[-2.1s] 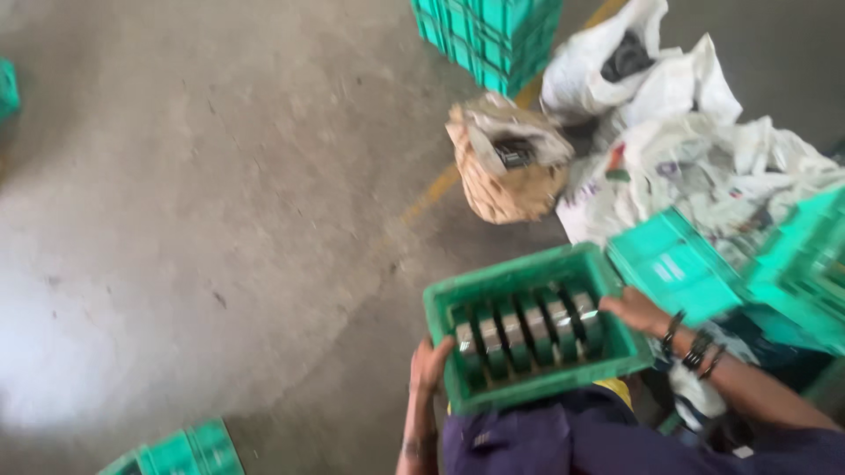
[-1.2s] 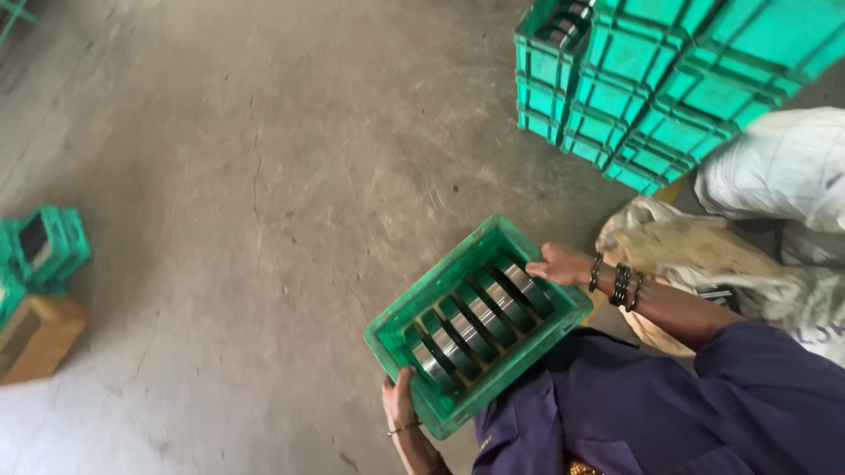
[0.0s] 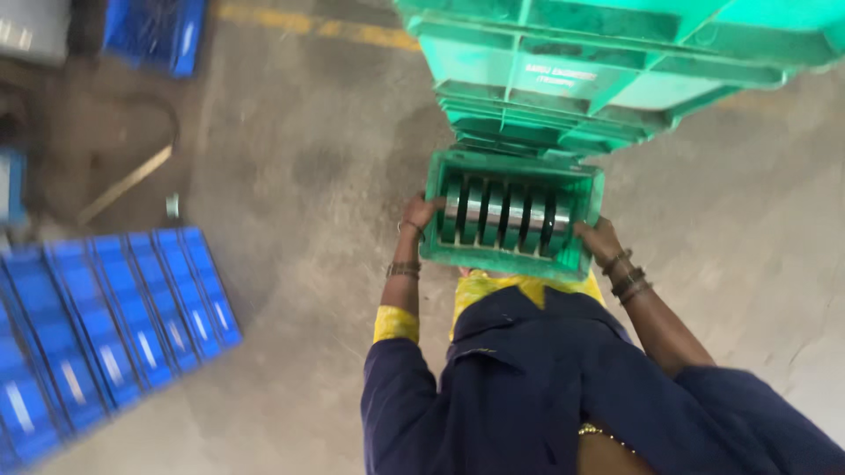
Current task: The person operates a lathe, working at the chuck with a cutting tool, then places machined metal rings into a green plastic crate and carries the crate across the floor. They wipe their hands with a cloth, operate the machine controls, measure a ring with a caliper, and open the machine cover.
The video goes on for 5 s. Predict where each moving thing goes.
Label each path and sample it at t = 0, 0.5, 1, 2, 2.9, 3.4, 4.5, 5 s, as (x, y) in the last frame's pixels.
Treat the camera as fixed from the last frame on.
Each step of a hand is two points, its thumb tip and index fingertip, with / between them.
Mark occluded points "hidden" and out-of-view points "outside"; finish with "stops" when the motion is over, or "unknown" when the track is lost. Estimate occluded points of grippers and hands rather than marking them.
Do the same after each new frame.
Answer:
green crate of metal rings: (512, 218) (512, 199) (525, 207) (602, 182) hidden hidden hidden hidden
left hand: (451, 194)/(436, 189) (456, 178)/(446, 178) (457, 198)/(410, 183) outside outside outside outside outside
right hand: (569, 217)/(569, 219) (569, 207)/(577, 209) (561, 216)/(568, 223) outside outside outside outside outside

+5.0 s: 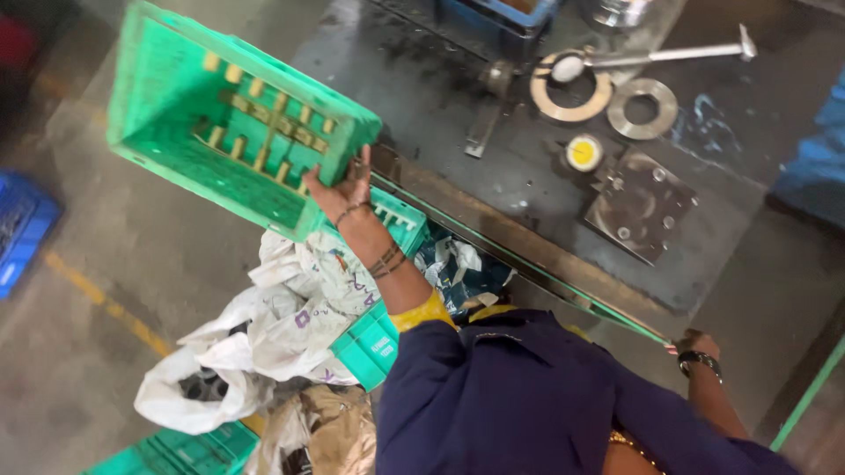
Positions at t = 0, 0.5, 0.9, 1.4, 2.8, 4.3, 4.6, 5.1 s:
empty green crate with yellowish peg rack: (240, 121) (350, 25) (370, 10) (544, 78) hidden hidden hidden hidden
left hand: (309, 158)/(322, 138) (389, 23)/(410, 28) (404, 2)/(427, 6) (606, 134)/(629, 114) outside outside outside outside
right hand: (664, 321)/(666, 317) (661, 370)/(679, 368) (661, 356)/(677, 355) (674, 419)/(685, 417) outside outside outside outside

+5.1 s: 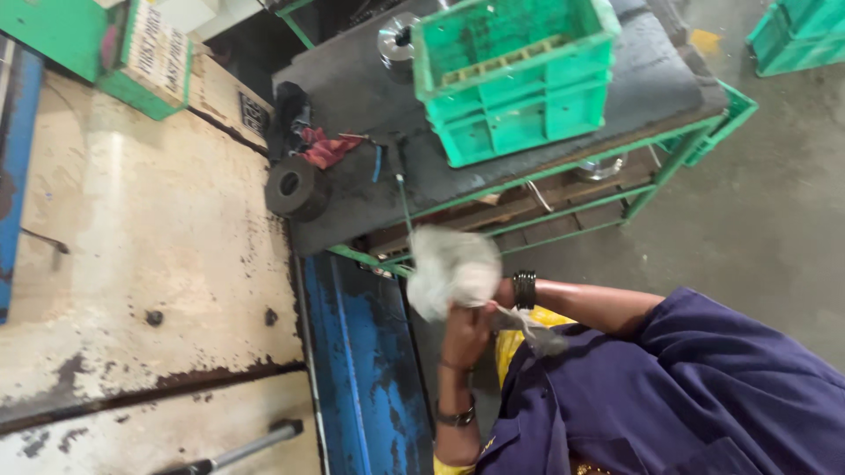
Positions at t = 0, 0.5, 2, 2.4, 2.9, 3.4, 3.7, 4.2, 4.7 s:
off-white wiping cloth: (452, 274) (599, 377) (606, 450) (619, 466) (622, 452) (611, 451) (609, 442) (620, 437) (627, 415)
left hand: (484, 296)/(479, 284) (565, 341)/(562, 323) (614, 388)/(596, 392) (627, 397)/(616, 407) (599, 369)/(594, 382) (594, 373)/(590, 388) (593, 369)/(587, 384) (597, 363)/(593, 371) (654, 396)/(644, 401)
right hand: (463, 318)/(444, 308) (550, 389)/(531, 360) (573, 464)/(557, 441) outside/(572, 461) outside/(590, 457) outside/(590, 459) outside/(594, 458) outside/(595, 449) (674, 389)/(631, 373)

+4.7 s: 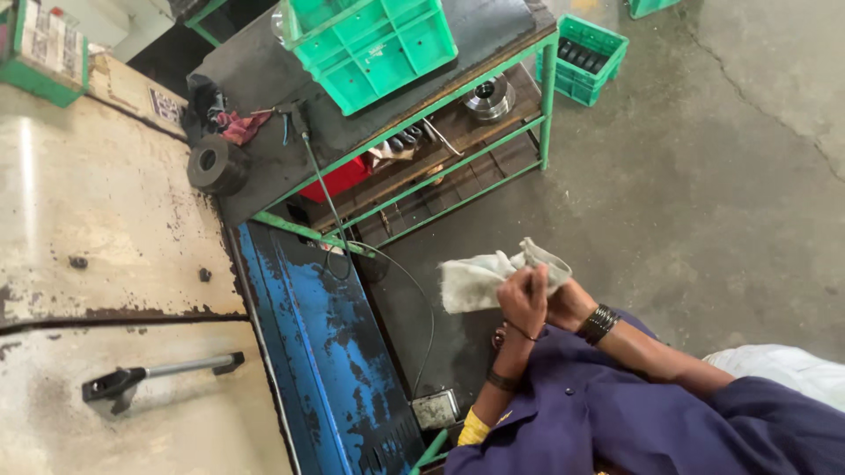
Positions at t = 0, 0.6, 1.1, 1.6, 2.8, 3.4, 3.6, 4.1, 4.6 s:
off-white wiping cloth: (502, 277) (533, 279) (524, 264) (540, 310) (489, 289) (513, 295) (504, 305) (441, 321) (500, 315)
left hand: (527, 262)/(526, 273) (547, 312)/(532, 280) (544, 287)/(510, 253) (561, 304)/(546, 281) (524, 302)/(480, 256) (538, 295)/(520, 284) (523, 295)/(508, 292) (422, 303)/(423, 293) (552, 317)/(497, 267)
right hand: (543, 254)/(513, 253) (511, 268)/(499, 282) (529, 252)/(510, 246) (504, 297)/(500, 293) (494, 298)/(473, 281) (495, 308)/(498, 312) (493, 305)/(490, 309) (483, 348)/(468, 313) (501, 302)/(491, 311)

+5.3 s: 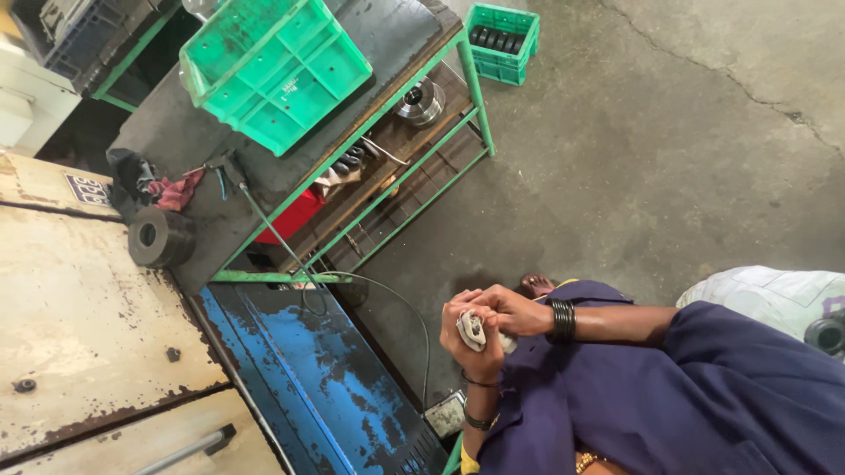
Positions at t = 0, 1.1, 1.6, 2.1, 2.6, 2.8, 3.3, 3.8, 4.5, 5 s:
off-white wiping cloth: (475, 330) (463, 308) (471, 302) (483, 306) (495, 334) (490, 327) (490, 309) (483, 316) (478, 323) (456, 313)
left hand: (495, 310)/(484, 309) (458, 312)/(463, 286) (470, 301)/(477, 280) (488, 303)/(495, 283) (474, 286)/(494, 280) (468, 285)/(486, 287) (459, 286)/(474, 286) (448, 290)/(465, 291) (435, 298)/(459, 308) (408, 299)/(441, 281)
right hand: (475, 319)/(471, 322) (477, 323)/(470, 308) (498, 340)/(463, 259) (502, 340)/(472, 252) (501, 353)/(468, 269) (494, 351)/(468, 268) (494, 348)/(470, 268) (485, 352)/(456, 280) (486, 359)/(447, 298) (461, 357)/(413, 292)

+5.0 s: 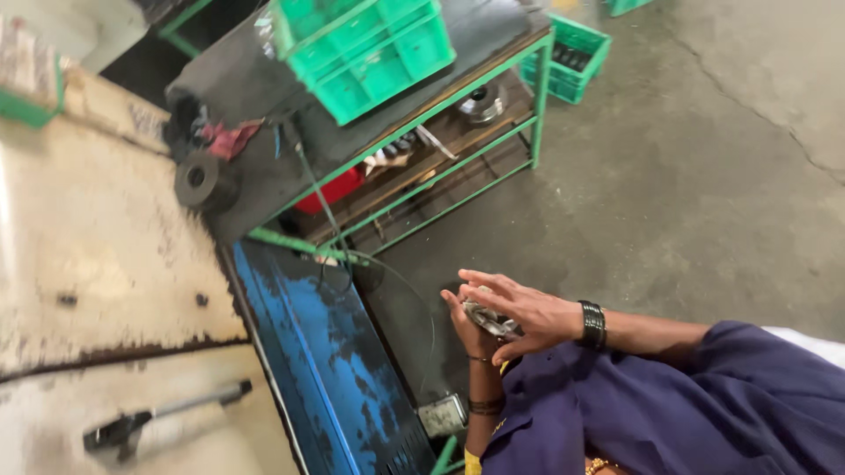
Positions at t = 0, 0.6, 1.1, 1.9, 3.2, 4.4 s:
off-white wiping cloth: (490, 318) hidden hidden (512, 333) (503, 323) (469, 327)
left hand: (444, 295)/(480, 283) (521, 291)/(508, 280) (544, 293)/(527, 274) (472, 290)/(499, 299) (474, 289)/(485, 301) (415, 337)/(445, 319)
right hand: (499, 363)/(465, 287) (518, 376)/(486, 280) (544, 388)/(517, 286) (540, 385)/(507, 300) (538, 388)/(498, 311) (489, 339)/(454, 299)

